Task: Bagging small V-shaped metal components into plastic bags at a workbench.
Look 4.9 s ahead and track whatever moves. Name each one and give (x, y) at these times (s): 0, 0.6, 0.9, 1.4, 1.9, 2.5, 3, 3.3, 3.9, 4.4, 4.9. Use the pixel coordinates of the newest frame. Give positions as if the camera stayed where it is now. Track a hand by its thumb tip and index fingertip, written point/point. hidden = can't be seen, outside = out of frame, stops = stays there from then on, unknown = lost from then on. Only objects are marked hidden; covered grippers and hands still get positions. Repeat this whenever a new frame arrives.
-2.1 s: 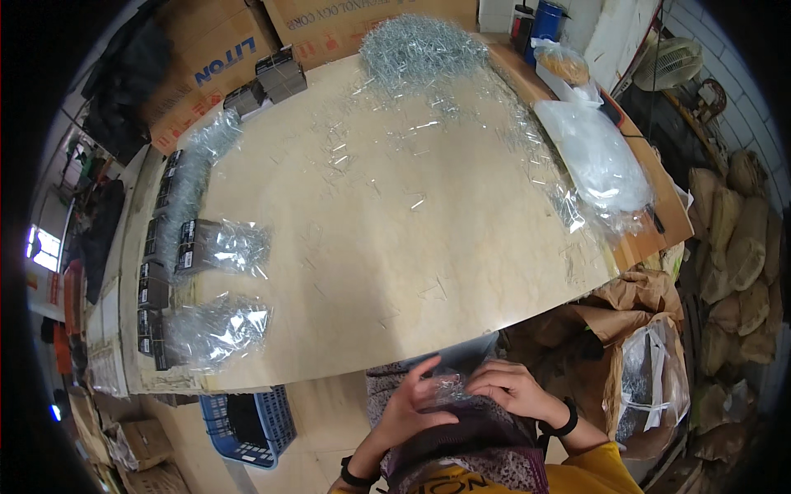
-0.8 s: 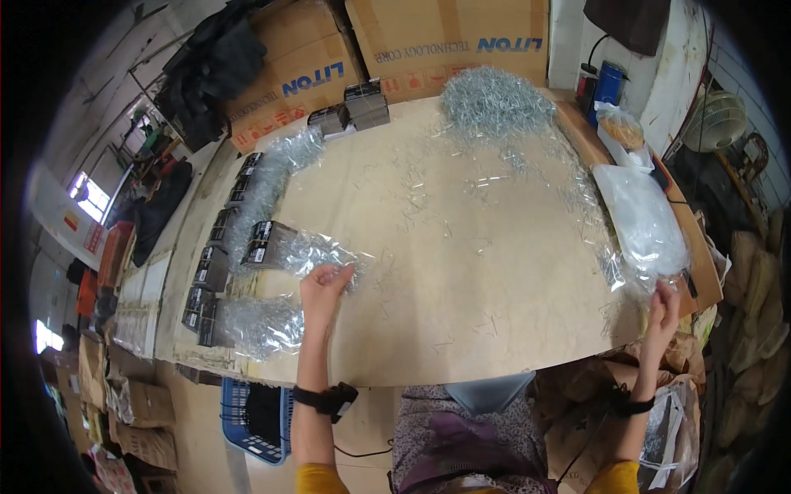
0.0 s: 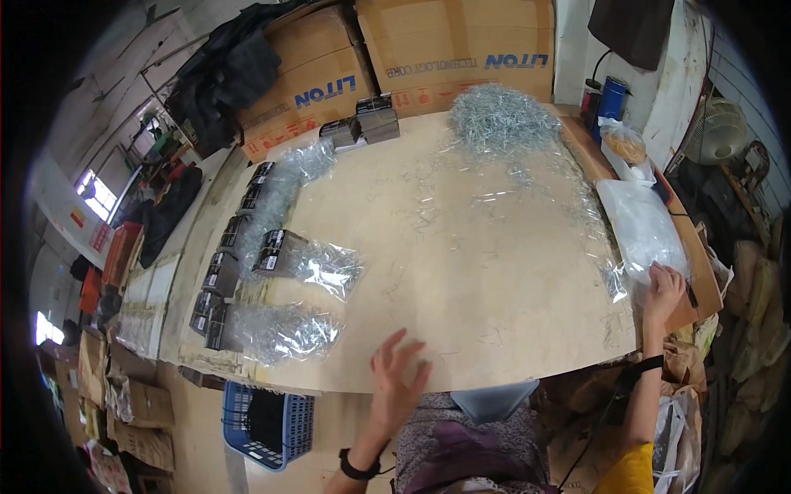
small clear plastic bag: (655, 269) (503, 435) (492, 430) (493, 447) (485, 437) (481, 438) (483, 438) (482, 439) (484, 439) (481, 444) (478, 442)
small bunch of V-shaped metal components: hidden hidden hidden hidden hidden (556, 210) (522, 284) (499, 321) (482, 334) (478, 373) hidden
left hand: (419, 363)/(413, 340) (497, 431)/(497, 422) (483, 421)/(480, 417) (482, 443)/(477, 443) (473, 433)/(469, 426) (485, 435)/(487, 430) (486, 433)/(487, 428) (485, 434)/(485, 429) (486, 434)/(487, 427) (485, 441)/(487, 436) (486, 441)/(487, 435)
right hand: (653, 274)/(656, 267) (507, 426)/(509, 416) (504, 421)/(505, 416) (503, 447)/(500, 441) (498, 430)/(508, 419) (536, 231)/(549, 204) (504, 337)/(502, 296) (522, 338)/(509, 307) (482, 348)/(472, 317) (469, 384)/(471, 355) (444, 393)/(444, 359)

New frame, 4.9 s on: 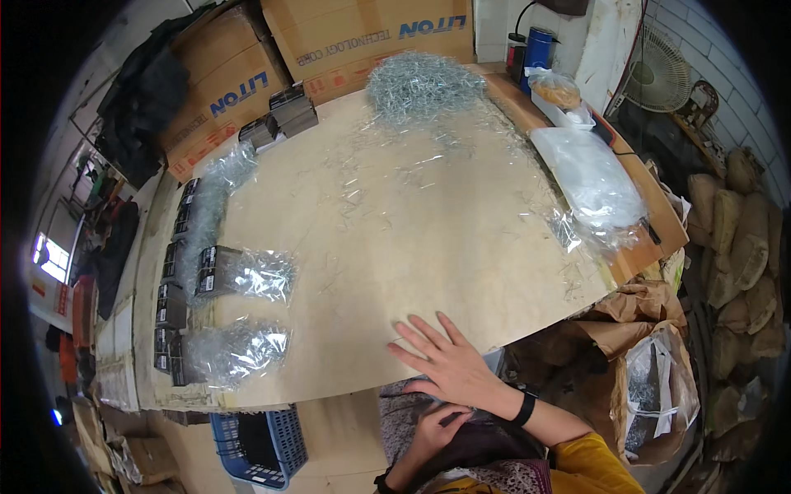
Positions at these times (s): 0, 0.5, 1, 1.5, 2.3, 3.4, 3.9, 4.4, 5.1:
small clear plastic bag: (460, 420) (456, 416) hidden hidden (474, 424) (437, 332) (427, 342) (427, 310) (403, 295)
small bunch of V-shaped metal components: hidden hidden hidden hidden hidden (437, 332) (426, 343) (429, 315) (427, 293)
left hand: (467, 416)/(467, 410) (468, 414)/(467, 407) (471, 414)/(470, 408) (470, 415)/(469, 409) (466, 437)/(469, 429) (438, 375)/(414, 314) (441, 349)/(433, 323) (416, 322)/(415, 316) (390, 296)/(383, 294)
right hand: (408, 380)/(399, 345) (391, 356)/(374, 329) (339, 312)/(321, 292) (485, 395)/(452, 388) (493, 429)/(476, 427) (449, 321)/(447, 319) (442, 322)/(443, 318) (447, 313)/(441, 311) (437, 310)/(435, 279)

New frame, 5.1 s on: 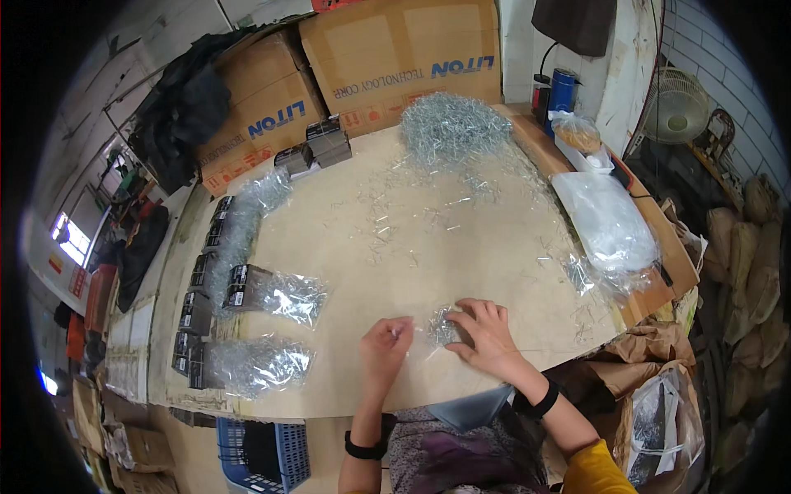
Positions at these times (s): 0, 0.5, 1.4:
small clear plastic bag: (423, 329) (357, 329) hidden
left hand: (410, 329)/(404, 327) (352, 320)/(361, 307) (437, 343)/(432, 330)
right hand: (453, 345)/(453, 316) (504, 311)/(505, 284) (453, 334)/(445, 311)

